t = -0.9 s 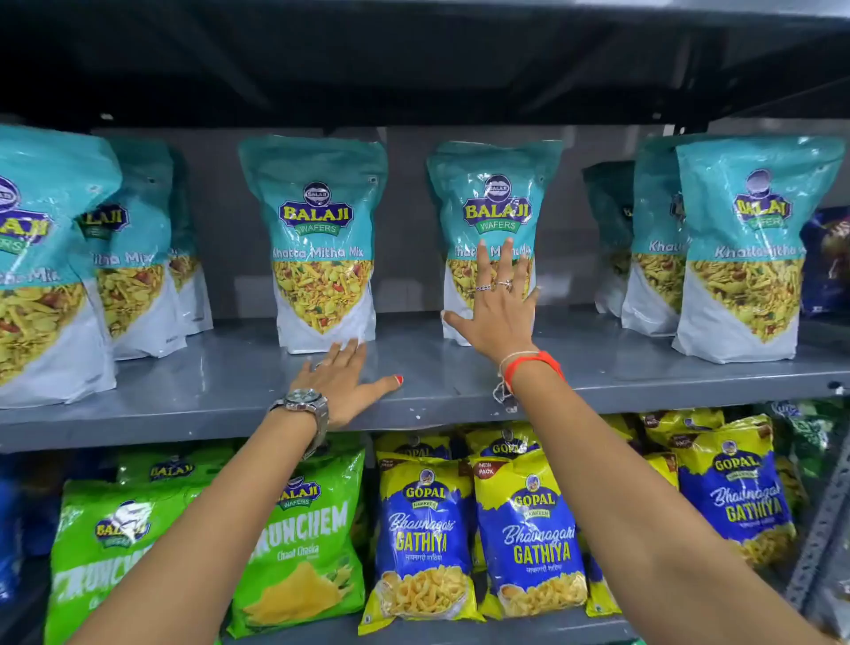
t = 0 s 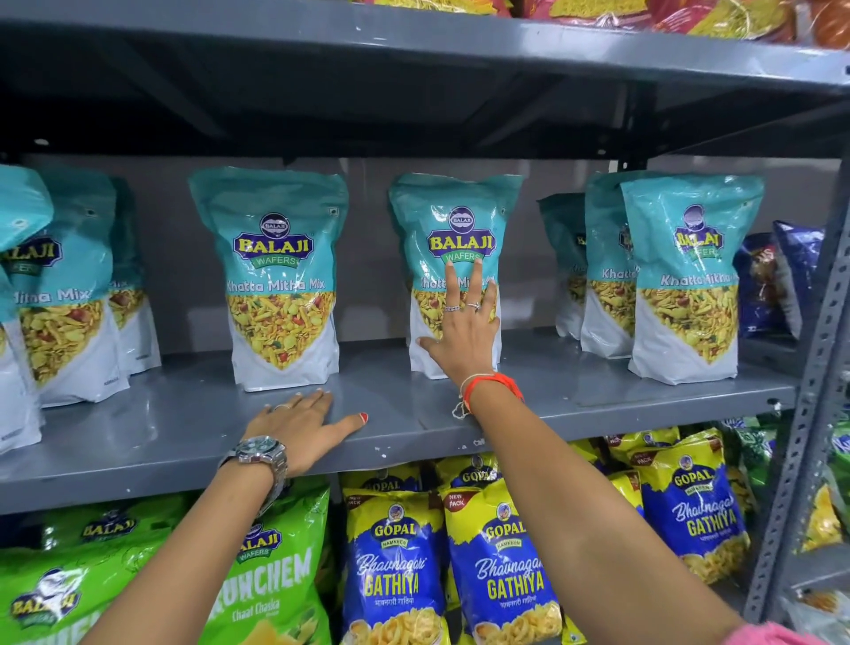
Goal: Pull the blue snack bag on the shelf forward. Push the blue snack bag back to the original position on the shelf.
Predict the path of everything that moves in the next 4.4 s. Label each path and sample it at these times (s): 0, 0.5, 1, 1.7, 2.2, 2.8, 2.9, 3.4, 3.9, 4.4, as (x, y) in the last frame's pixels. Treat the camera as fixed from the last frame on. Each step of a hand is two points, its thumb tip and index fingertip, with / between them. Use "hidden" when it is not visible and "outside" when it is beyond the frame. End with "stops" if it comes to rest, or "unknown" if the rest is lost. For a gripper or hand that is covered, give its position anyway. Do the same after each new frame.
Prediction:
teal Balaji Khatta Mitha snack bag: (456, 273) (471, 276) (477, 280) stops
teal Balaji Khatta Mitha snack bag: (276, 279) (276, 279) (276, 279) (276, 279) (275, 277) (263, 283) (260, 283) (247, 291) (237, 297) (245, 292)
left hand: (363, 417)/(332, 388) (363, 416)/(327, 390) (363, 415)/(326, 401) (232, 429)/(201, 409) (171, 434)/(148, 413) stops
right hand: (419, 337)/(452, 265) (427, 352)/(467, 269) (429, 363)/(475, 272) (314, 338)/(345, 262) (226, 353)/(295, 275) (218, 371)/(280, 284) (213, 377)/(278, 287) (189, 402)/(269, 294) (166, 390)/(267, 288) (187, 396)/(270, 297)

